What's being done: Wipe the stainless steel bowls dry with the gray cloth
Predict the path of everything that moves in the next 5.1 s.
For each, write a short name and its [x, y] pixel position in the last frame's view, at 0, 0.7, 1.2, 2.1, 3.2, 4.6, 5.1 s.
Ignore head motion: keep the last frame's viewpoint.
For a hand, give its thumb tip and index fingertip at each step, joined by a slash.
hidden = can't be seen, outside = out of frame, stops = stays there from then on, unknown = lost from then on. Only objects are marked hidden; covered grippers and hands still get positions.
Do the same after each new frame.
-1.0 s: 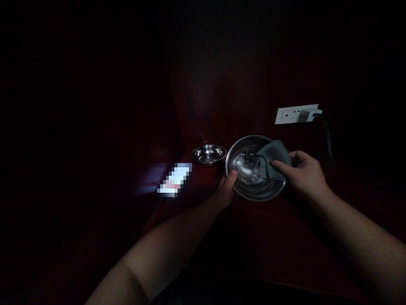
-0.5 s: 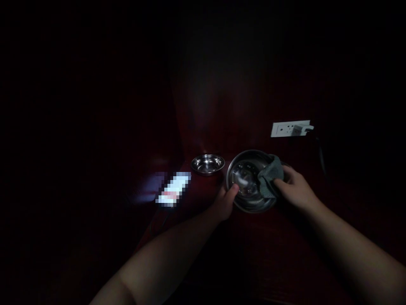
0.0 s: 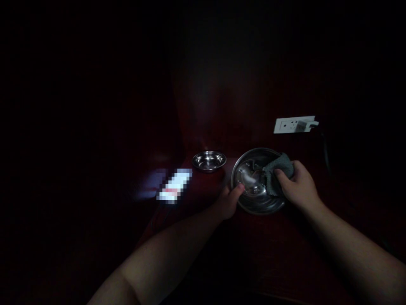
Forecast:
large stainless steel bowl: [259, 180] [253, 176] [265, 183] [255, 174] [260, 181] [260, 176] [255, 171]
gray cloth: [278, 174] [273, 181] [280, 175] [275, 178] [279, 173] [279, 172] [272, 178]
left hand: [243, 183]/[248, 177] [236, 178]/[241, 174] [245, 186]/[253, 184] [245, 184]/[248, 176] [248, 191]/[251, 180] [240, 184]/[247, 179] [242, 186]/[244, 174]
right hand: [275, 170]/[280, 170] [270, 170]/[268, 172] [275, 169]/[285, 172] [271, 169]/[269, 173] [272, 171]/[275, 168] [275, 168]/[275, 166] [266, 173]/[267, 169]

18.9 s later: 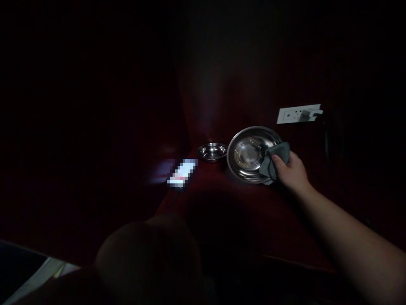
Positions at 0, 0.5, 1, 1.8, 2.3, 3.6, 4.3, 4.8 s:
large stainless steel bowl: [255, 155] [252, 158] [252, 156] [247, 163] [246, 165] [250, 167] [254, 172] [248, 164]
gray cloth: [274, 161] [272, 163] [272, 161] [268, 166] [267, 167] [268, 167] [271, 165] [266, 169]
right hand: [273, 156]/[274, 155] [272, 156]/[271, 155] [272, 155]/[272, 154] [267, 159]/[265, 156] [264, 160]/[263, 158] [265, 161]/[264, 161] [267, 161]/[268, 160] [263, 163]/[261, 164]

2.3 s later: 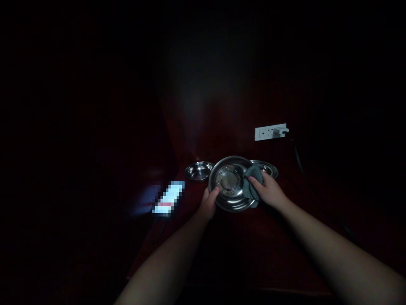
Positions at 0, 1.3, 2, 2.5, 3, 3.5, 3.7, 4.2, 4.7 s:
large stainless steel bowl: [233, 184] [237, 186] [241, 191] [235, 183] [232, 179] stops
left hand: [219, 185]/[220, 182] [227, 194]/[229, 186] [222, 192]/[235, 195] [226, 193]/[228, 184] [225, 192]/[226, 181] [225, 192]/[227, 182] [225, 192]/[227, 182] [226, 194]/[228, 180] [232, 196]/[230, 181]

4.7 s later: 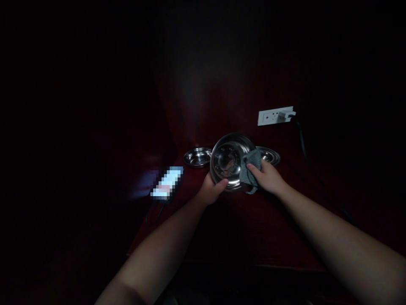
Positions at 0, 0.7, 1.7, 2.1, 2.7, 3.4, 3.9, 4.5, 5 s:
gray cloth: [250, 169] [256, 162] [250, 169] stops
left hand: [231, 181]/[230, 166] [231, 178]/[225, 163] [230, 178]/[222, 160] stops
right hand: [248, 164]/[247, 163] [254, 159]/[255, 157] [248, 164]/[247, 163] stops

